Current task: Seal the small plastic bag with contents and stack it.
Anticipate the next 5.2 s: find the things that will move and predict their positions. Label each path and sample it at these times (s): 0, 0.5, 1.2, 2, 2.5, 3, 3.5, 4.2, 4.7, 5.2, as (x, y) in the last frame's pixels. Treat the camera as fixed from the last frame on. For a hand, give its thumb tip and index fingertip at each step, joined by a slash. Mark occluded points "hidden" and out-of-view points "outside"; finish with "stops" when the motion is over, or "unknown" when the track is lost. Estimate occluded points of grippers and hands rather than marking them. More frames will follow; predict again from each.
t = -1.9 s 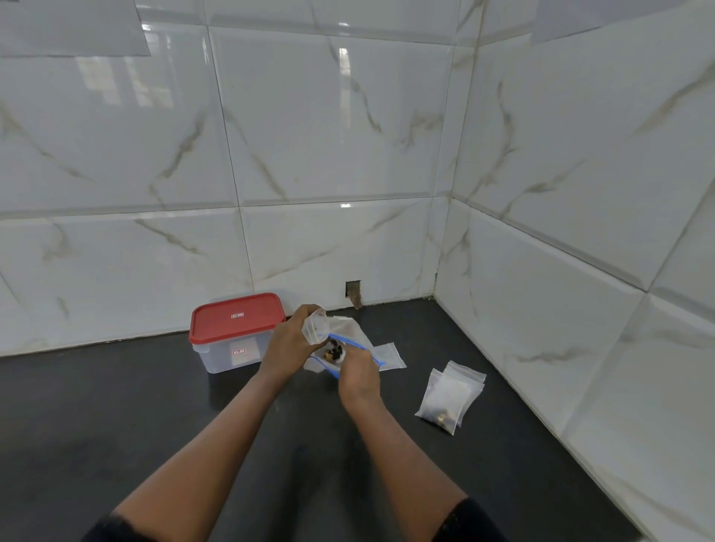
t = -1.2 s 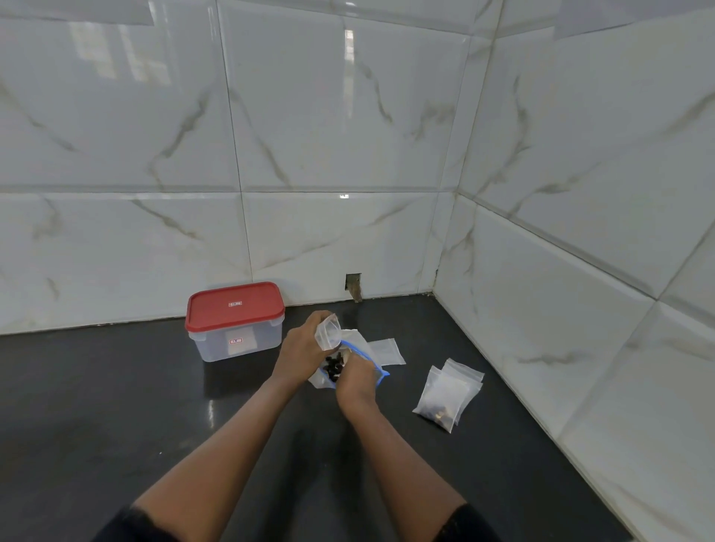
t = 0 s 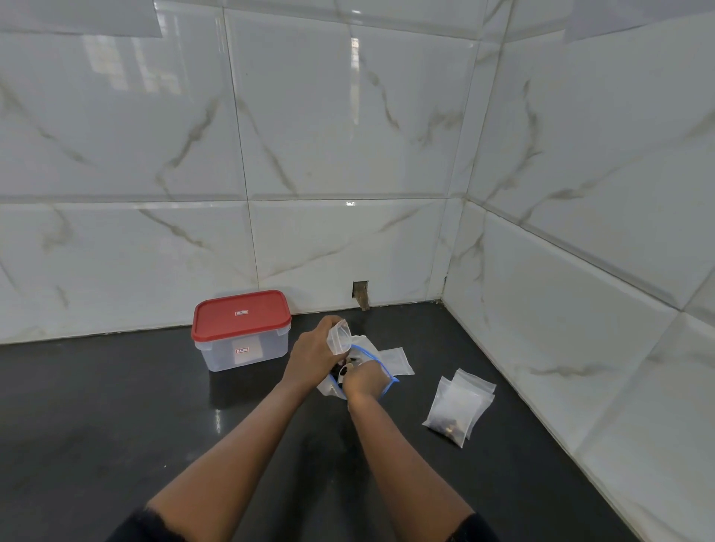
small clear zip bag: (338, 338) (341, 337) (343, 335) (334, 334) (326, 338) (369, 339) (429, 394) (435, 418) (426, 423) (431, 428)
small wooden spoon: (350, 367) (378, 365) (367, 328) (356, 361) (333, 375) (369, 389) stops
left hand: (348, 347)/(343, 325) (354, 347)/(340, 319) (361, 350)/(344, 316) (344, 349)/(335, 319) (348, 363)/(327, 317) (384, 344)/(382, 312) (415, 364)/(426, 371) (428, 384)/(431, 391) (421, 392)/(421, 392) (417, 395)/(421, 398)
right hand: (360, 363)/(357, 363) (395, 359)/(397, 359) (389, 331)/(379, 318) (376, 359)/(371, 356) (347, 380)/(341, 372) (399, 370)/(394, 365) (447, 385)/(438, 383) (457, 412)/(453, 410) (452, 412)/(452, 411) (452, 418)/(455, 415)

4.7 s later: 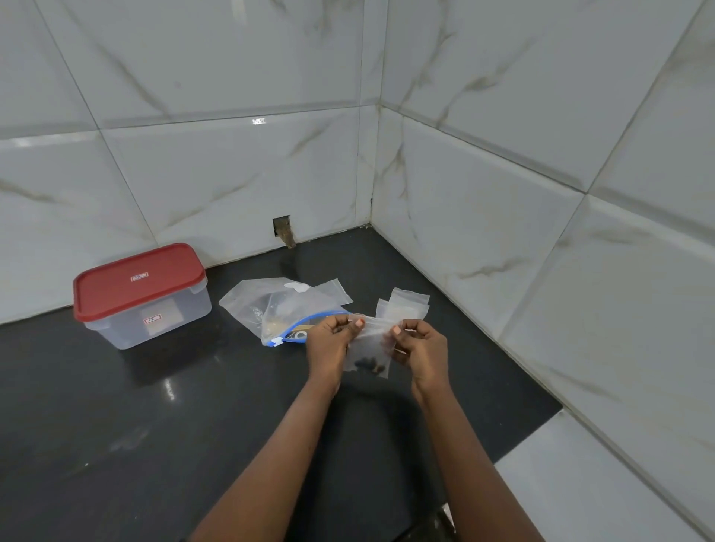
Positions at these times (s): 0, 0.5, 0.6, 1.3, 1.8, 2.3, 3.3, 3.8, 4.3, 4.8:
small clear zip bag: (370, 346) (375, 350) (374, 346) (380, 349) (383, 352) (388, 357) (393, 343) stops
left hand: (360, 319)/(360, 319) (357, 323)/(361, 325) (357, 318)/(360, 319) (371, 323)/(374, 324) (377, 329)/(378, 327) (379, 326)/(384, 330) (372, 319)/(376, 317) (379, 304)/(377, 294) (344, 271)/(334, 257) (333, 278)/(329, 270)
right hand: (392, 331)/(392, 330) (393, 336)/(395, 334) (391, 331)/(393, 329) (385, 331)/(387, 329) (385, 335)/(385, 332) (393, 334)/(394, 332) (416, 342)/(410, 337) (422, 325)/(425, 324) (343, 294)/(341, 297) (348, 297)/(349, 293)

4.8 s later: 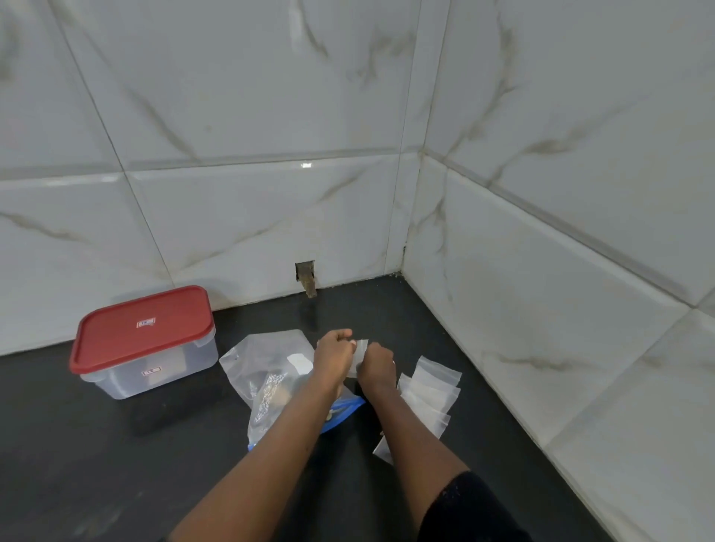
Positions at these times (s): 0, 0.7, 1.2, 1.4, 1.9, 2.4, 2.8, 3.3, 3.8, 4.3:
small clear zip bag: (356, 356) (323, 332) (301, 351) (304, 368) (304, 413) (297, 414) (290, 409) (305, 416) (302, 418) (292, 405)
left hand: (350, 342)/(348, 330) (328, 319)/(331, 325) (309, 347)/(319, 355) (304, 357)/(316, 368) (302, 383)/(307, 402) (291, 398)/(289, 413) (292, 400)/(267, 422) (319, 451)/(312, 369) (327, 437)/(309, 379) (317, 415)/(293, 372)
right hand: (366, 362)/(368, 356) (334, 342)/(333, 330) (311, 365)/(314, 352) (306, 377)/(313, 365) (312, 394)/(310, 385) (318, 393)/(314, 388) (296, 414)/(291, 408) (302, 411)/(309, 383) (297, 404)/(300, 390) (310, 395)/(309, 386)

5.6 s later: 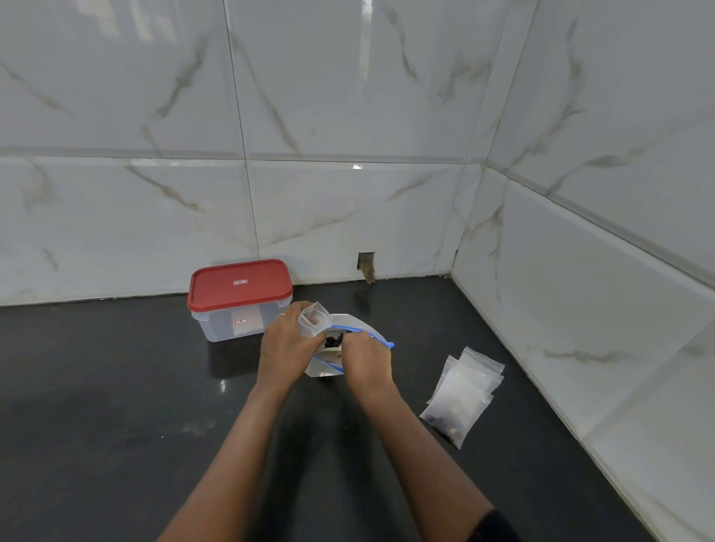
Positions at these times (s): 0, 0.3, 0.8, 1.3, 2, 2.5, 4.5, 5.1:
small wooden spoon: (333, 353) (340, 346) (342, 347) (344, 366) (340, 349) hidden (327, 333) (342, 342)
left hand: (321, 329)/(315, 307) (330, 333)/(324, 312) (333, 336)/(323, 312) (334, 337)/(327, 316) (333, 336)/(322, 315) (320, 327)/(319, 308) (322, 317)/(313, 304) (328, 316)/(318, 302)
right hand: (354, 349)/(349, 344) (358, 352)/(348, 352) (359, 359)/(347, 370) (363, 353)/(365, 352) (364, 346)/(362, 345) (344, 341)/(339, 341) (327, 347)/(330, 348) (348, 351)/(343, 348)

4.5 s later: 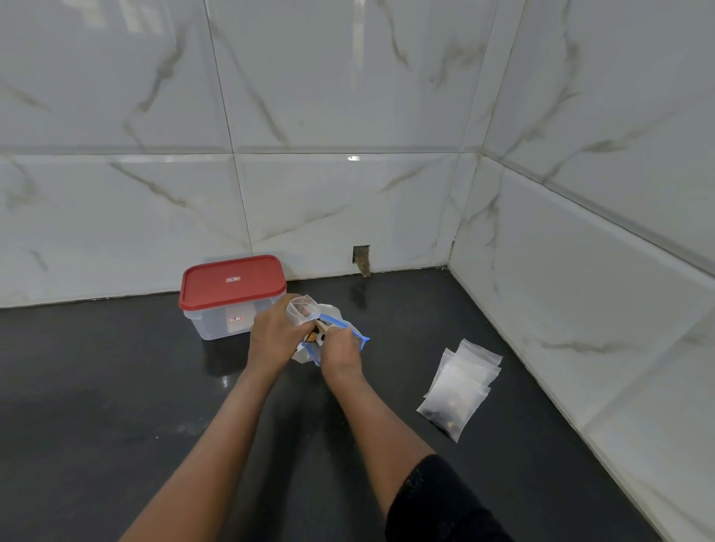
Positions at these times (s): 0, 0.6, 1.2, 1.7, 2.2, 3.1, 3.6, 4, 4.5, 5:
large clear bag with blue zipper: (325, 333) (324, 335) (324, 334) (320, 337) (297, 326) (323, 339) (322, 347) (319, 347) (315, 343) (316, 313)
small clear zip bag: (303, 310) (309, 309) (302, 309) (325, 319) (347, 333) (298, 313) (301, 321) (297, 322) (288, 319) (281, 311)
small wooden spoon: (322, 329) (336, 338) (317, 339) hidden hidden (349, 337) (348, 312) (319, 310) (333, 333) (328, 312)
left hand: (315, 314)/(305, 300) (321, 312)/(310, 298) (314, 314)/(304, 298) (334, 321)/(325, 305) (347, 329)/(347, 313) (315, 317)/(298, 298) (326, 335)/(303, 304) (322, 333)/(297, 303) (308, 324)/(292, 307) (298, 316)/(284, 296)
right hand: (322, 343)/(325, 344) (342, 346)/(338, 344) (333, 344)/(329, 341) (324, 337)/(313, 336) (342, 351)/(336, 351) (379, 343)/(364, 342) (385, 314)/(369, 316) (347, 304)/(338, 293) (365, 324)/(346, 319) (340, 314)/(338, 306)

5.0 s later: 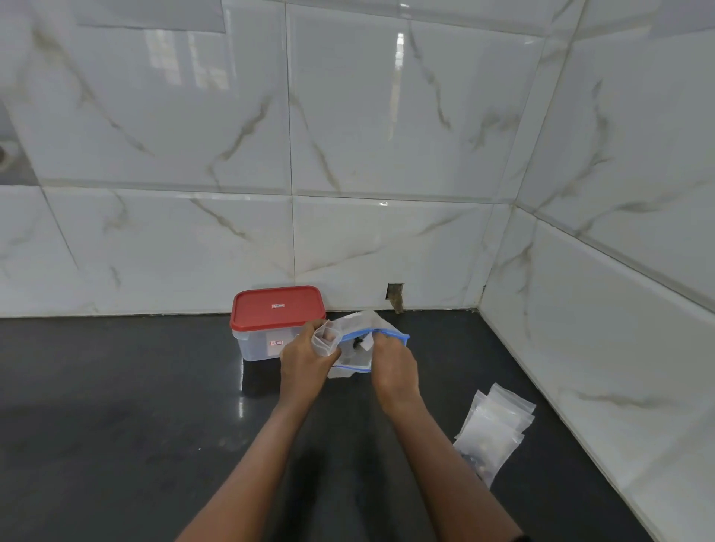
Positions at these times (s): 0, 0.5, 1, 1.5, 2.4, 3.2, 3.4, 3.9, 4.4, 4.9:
large clear bag with blue zipper: (357, 342) (377, 330) (375, 368) (385, 356) (385, 356) (384, 361) (382, 362) (379, 362) (377, 364) (365, 366)
small clear zip bag: (326, 338) (345, 324) (349, 346) (360, 334) (360, 336) (361, 342) (359, 345) (357, 343) (352, 345) (339, 348)
small wooden spoon: (368, 342) hidden hidden hidden hidden (379, 367) (379, 369) (369, 371) (357, 373) (350, 375)
left hand: (341, 343)/(329, 324) (359, 332)/(347, 308) (358, 349)/(350, 333) (366, 335)/(359, 322) (365, 337)/(357, 322) (368, 346)/(358, 329) (365, 348)/(358, 333) (363, 346)/(357, 333) (360, 347)/(351, 335) (346, 354)/(339, 338)
right hand: (380, 345)/(376, 337) (394, 334)/(379, 337) (391, 377)/(374, 379) (362, 363)/(372, 365) (363, 365)/(369, 365) (390, 380)/(385, 379) (395, 381)/(386, 379) (391, 377)/(386, 374) (368, 375)/(370, 374) (356, 372)/(360, 377)

